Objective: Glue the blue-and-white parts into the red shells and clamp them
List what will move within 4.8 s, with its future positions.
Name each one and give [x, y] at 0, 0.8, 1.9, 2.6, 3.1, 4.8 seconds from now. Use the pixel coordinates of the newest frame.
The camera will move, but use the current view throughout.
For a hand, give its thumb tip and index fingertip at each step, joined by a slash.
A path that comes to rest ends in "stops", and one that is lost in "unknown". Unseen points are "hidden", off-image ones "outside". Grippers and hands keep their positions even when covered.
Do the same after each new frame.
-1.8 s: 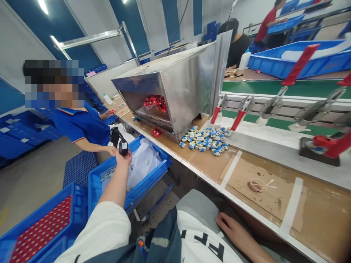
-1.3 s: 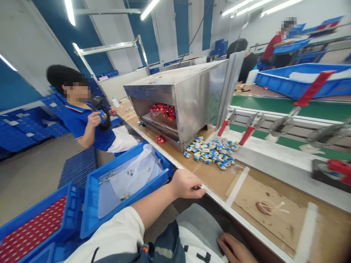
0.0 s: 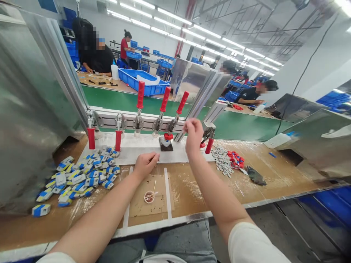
left hand: [159, 155]/[157, 164] [160, 156]/[156, 165] [160, 154]/[156, 163] [165, 168]/[158, 173] outside unknown
right hand: [188, 120]/[187, 121] [174, 142]/[175, 139] [200, 147]/[204, 143] [208, 161]/[209, 160] [192, 159]/[193, 162] unknown

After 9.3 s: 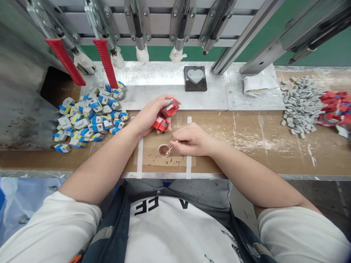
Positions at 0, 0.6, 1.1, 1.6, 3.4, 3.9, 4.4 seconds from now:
red plastic shell: [170, 108] [172, 111] [172, 112] [172, 111] [162, 101] hidden hidden
red plastic shell: [161, 124] [161, 126] [161, 126] [161, 126] [154, 121] hidden hidden
cotton swab: [171, 148] [186, 109] [184, 111] [185, 111] hidden hidden hidden
blue-and-white plastic part: hidden hidden hidden hidden hidden [112, 113] [133, 86]
left hand: [173, 100]/[178, 104] [177, 105]/[176, 108] [177, 105]/[177, 109] [177, 104]/[176, 108] [175, 90]/[173, 99] [167, 104]/[169, 105] unknown
right hand: [170, 143]/[188, 146] [197, 101]/[198, 116] stops

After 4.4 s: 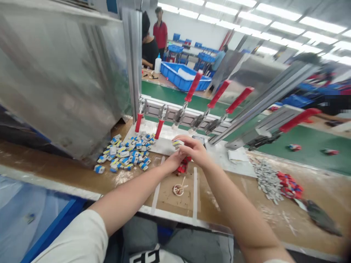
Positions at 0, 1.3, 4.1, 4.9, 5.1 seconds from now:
red plastic shell: hidden [190, 154] [205, 141] [204, 137] [203, 137]
red plastic shell: hidden [182, 165] hidden [196, 147] [194, 148]
blue-and-white plastic part: [178, 144] [194, 154] [196, 141] hidden hidden
right hand: [175, 148]/[171, 144] [193, 160]/[194, 154] unknown

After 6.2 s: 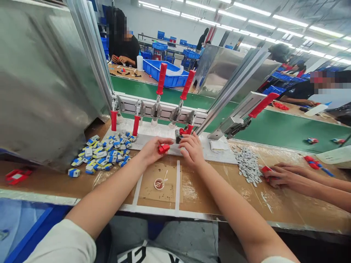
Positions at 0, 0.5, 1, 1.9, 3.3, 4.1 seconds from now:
red plastic shell: [163, 148] [165, 147] [168, 152] [168, 156] stops
cotton swab: hidden hidden [160, 182] [162, 183] [176, 158] [170, 173]
left hand: [166, 141]/[172, 140] [163, 135]/[170, 144] [174, 158]/[173, 150] [172, 162]/[170, 156] [170, 164]/[170, 158] [171, 162]/[170, 155]
right hand: [179, 151]/[178, 151] [159, 182]/[167, 185] [160, 179]/[170, 183] [162, 179]/[173, 183] [178, 152]/[184, 162] [173, 166]/[178, 174]

